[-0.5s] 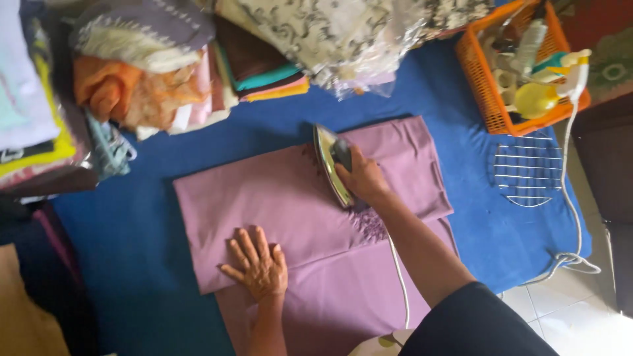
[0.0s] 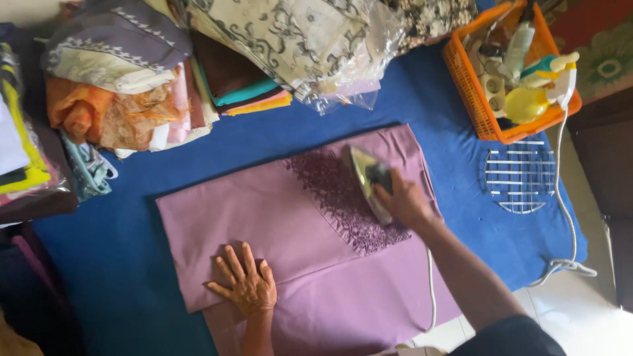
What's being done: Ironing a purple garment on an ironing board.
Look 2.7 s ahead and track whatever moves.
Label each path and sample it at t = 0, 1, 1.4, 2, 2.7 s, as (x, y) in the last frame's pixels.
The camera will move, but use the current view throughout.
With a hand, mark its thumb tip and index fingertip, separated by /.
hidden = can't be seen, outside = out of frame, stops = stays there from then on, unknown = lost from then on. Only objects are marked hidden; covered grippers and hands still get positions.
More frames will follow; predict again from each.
clothes iron: (372, 184) (525, 182) (515, 188) (455, 197) hidden
purple garment with lace: (309, 247) (309, 247) (309, 247) (302, 258) (300, 286)
left hand: (264, 262)/(243, 244) (258, 268)/(238, 250) (258, 276)/(236, 260) (154, 244)/(144, 217) (135, 320)/(129, 313)
right hand: (375, 188)/(389, 172) (533, 169)/(535, 171) (533, 179)/(542, 178) (311, 184)/(298, 150) (345, 220)/(354, 205)

